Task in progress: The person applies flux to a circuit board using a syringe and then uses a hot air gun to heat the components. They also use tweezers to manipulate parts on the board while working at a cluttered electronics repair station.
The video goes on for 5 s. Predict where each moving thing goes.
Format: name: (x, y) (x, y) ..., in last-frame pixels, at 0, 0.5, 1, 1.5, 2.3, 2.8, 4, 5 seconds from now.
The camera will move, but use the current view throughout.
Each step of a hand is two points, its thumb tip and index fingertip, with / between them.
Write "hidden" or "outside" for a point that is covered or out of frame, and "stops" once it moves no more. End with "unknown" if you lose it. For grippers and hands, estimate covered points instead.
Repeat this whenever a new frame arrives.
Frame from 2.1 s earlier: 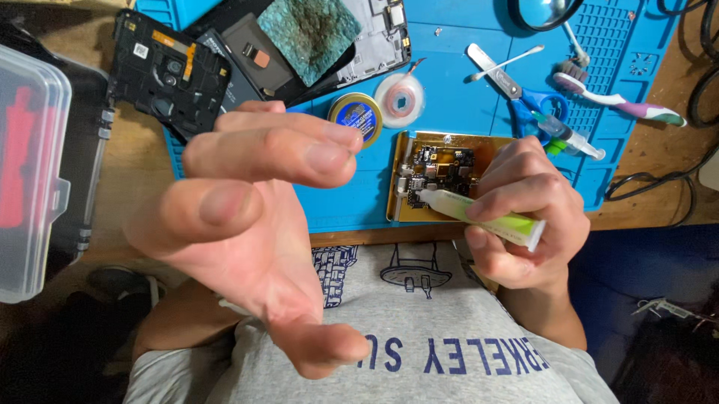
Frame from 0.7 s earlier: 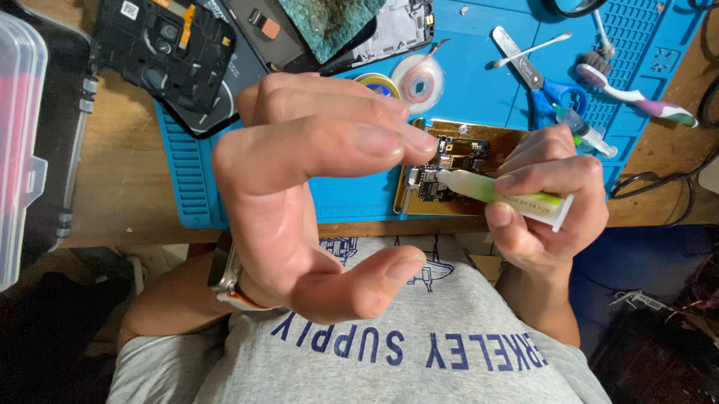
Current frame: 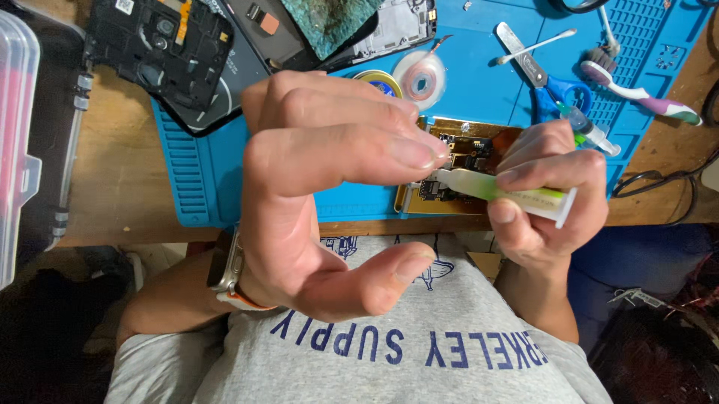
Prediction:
left hand: (421, 260)/(419, 172) (423, 244)/(421, 172) (423, 246)/(427, 178) (422, 246)/(433, 179) (425, 247)/(433, 184) (427, 247)/(439, 186) (431, 249)/(447, 196) (428, 249)/(442, 193)

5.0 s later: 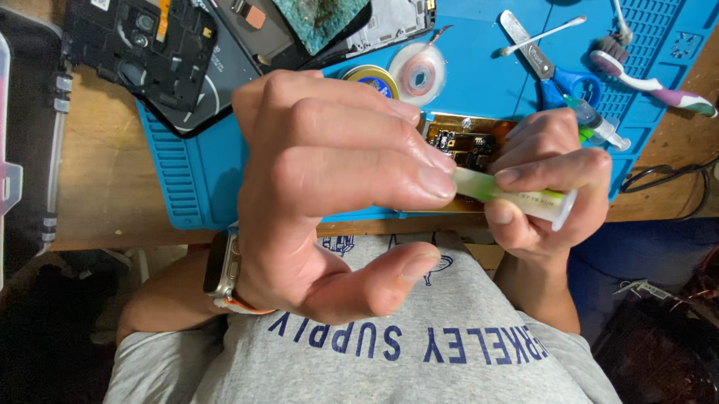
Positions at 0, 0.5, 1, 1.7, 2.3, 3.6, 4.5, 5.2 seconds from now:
green-labelled flux syringe: (508, 194) (541, 176) (511, 173) (510, 172) (521, 173) outside outside outside
left hand: (425, 262)/(442, 199) (459, 242)/(468, 192) unknown
right hand: (497, 207)/(517, 184) (562, 214)/(580, 178) (522, 204)/(542, 176) (517, 205)/(540, 177) (534, 206)/(562, 179) outside outside outside

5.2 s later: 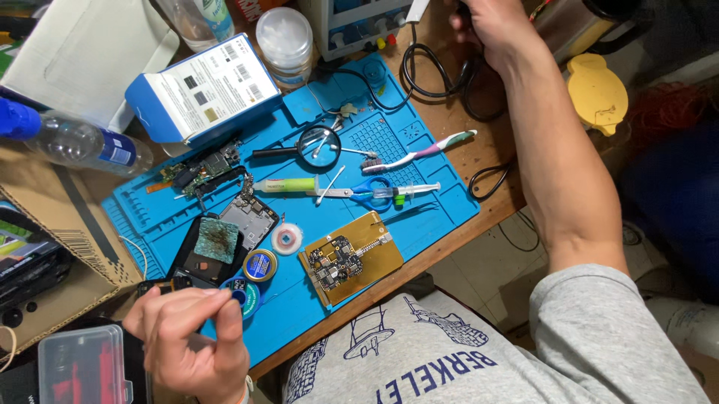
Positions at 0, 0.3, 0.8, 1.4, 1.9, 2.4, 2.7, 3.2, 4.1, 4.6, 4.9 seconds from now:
hot air gun with black handle: (463, 13) (471, 10) (478, 11) (331, 160) (186, 281) (297, 259) (357, 174) (340, 181) (386, 151) (417, 107) (412, 118)
left hand: (230, 292)/(225, 294) (226, 299)/(222, 299) (223, 303)/(218, 304) (316, 272)/(293, 200) (269, 299)/(276, 223) (333, 298)/(336, 216) (157, 268)/(69, 257) (68, 256)/outside (312, 314)/(303, 298) (217, 344)/(244, 341) (266, 289)/(273, 299)
right hand: outside outside (459, 47)/(484, 2) (406, 218)/(426, 150) (415, 371)/(403, 316) (437, 247)/(387, 212) (462, 211)/(418, 171) (447, 218)/(408, 179) (443, 207)/(422, 186) (465, 162)/(442, 127) (482, 164)/(463, 118)

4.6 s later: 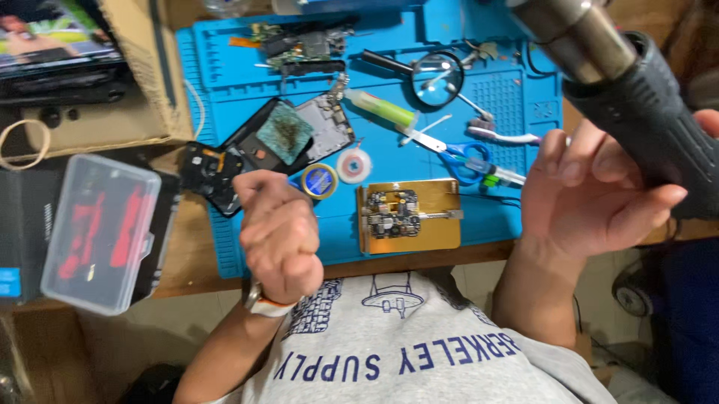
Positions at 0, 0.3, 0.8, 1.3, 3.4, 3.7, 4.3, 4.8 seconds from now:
hot air gun with black handle: (629, 95) (607, 106) (584, 127) (597, 130) hidden (502, 233) (504, 224) (506, 189)
black curved tweezers: (501, 200) (501, 200) (501, 200) (501, 200) (279, 278) (270, 271) (252, 259) (237, 249)
left hand: (294, 262)/(301, 261) (357, 225)/(345, 233) (466, 169)/(461, 203) (473, 162)/(466, 198) (285, 276)/(300, 248) (309, 270)/(316, 246) (315, 246)/(321, 232) (215, 263)/(224, 237)
right hand: (647, 190)/(645, 136) (668, 203)/(681, 137) (672, 232)/(684, 168) (685, 243)/(671, 185) unknown

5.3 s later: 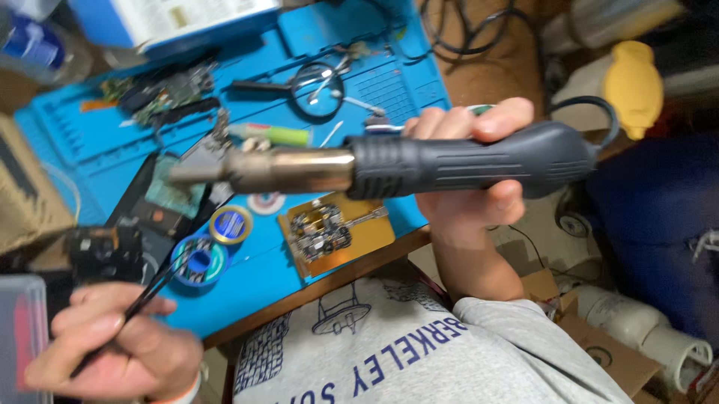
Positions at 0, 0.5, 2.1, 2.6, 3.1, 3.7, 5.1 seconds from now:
green-labelled flux syringe: (273, 136) (273, 136) (273, 136) (273, 136) (273, 136) (300, 135) (368, 289)
hot air gun with black handle: (382, 167) (437, 135) (407, 205) (493, 87) (504, 115) (486, 154) (400, 130)
black curved tweezers: (140, 303) (167, 290) (200, 302) (245, 288) (280, 248) hidden (266, 237)
left hand: (105, 317)/(98, 331) (139, 314)/(122, 316) (184, 322)/(201, 298) (238, 306)/(218, 318) (282, 259)/(258, 262) (263, 120)/(276, 146) (344, 314)/(336, 356)
right hand: (508, 189)/(481, 143) (549, 187)/(505, 133) (486, 223)/(496, 184) (578, 155)/(524, 134) (569, 172)/(516, 126) (582, 207)/(556, 134) (406, 269)/(464, 193)

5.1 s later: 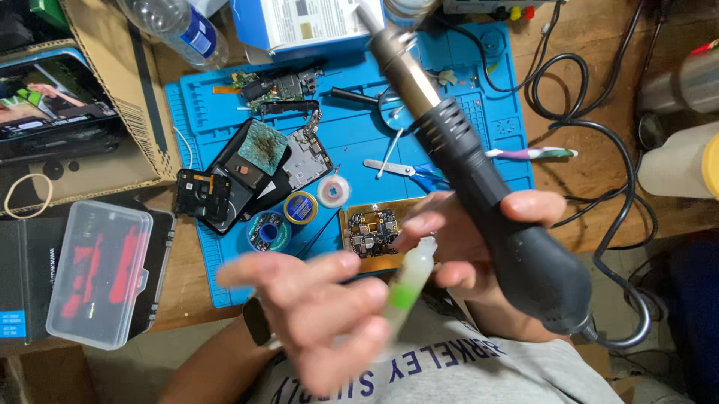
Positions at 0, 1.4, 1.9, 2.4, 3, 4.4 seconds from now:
green-labelled flux syringe: (407, 287) (316, 266) (323, 265) (322, 264) (319, 265) (317, 259)
hot air gun with black handle: (461, 157) (516, 159) (513, 176) (515, 184) (510, 186) (504, 191)
left hand: (382, 303)/(369, 334) (317, 274)/(290, 267) (322, 266)/(303, 263) (317, 270)/(304, 262) (317, 271)/(305, 264) (319, 262)/(305, 250)
right hand: (444, 282)/(512, 223) (504, 235)/(471, 213) (505, 231)/(469, 214) (506, 231)/(468, 214) (509, 234)/(461, 226) (514, 242)/(461, 234)

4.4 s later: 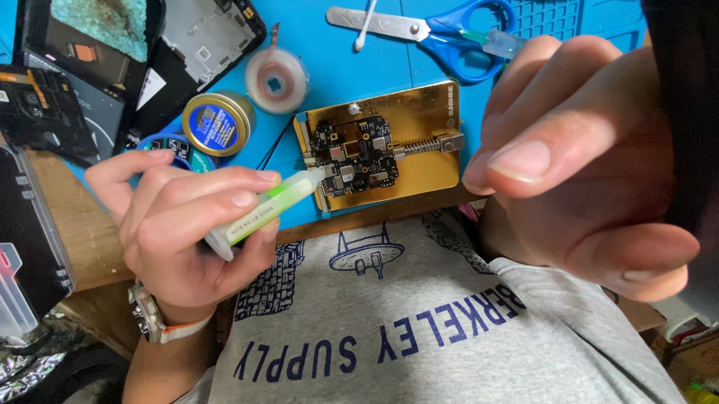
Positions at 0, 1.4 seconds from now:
green-labelled flux syringe: (266, 209) (242, 218)
right hand: (692, 264)/(530, 192) (688, 272)/(500, 197)

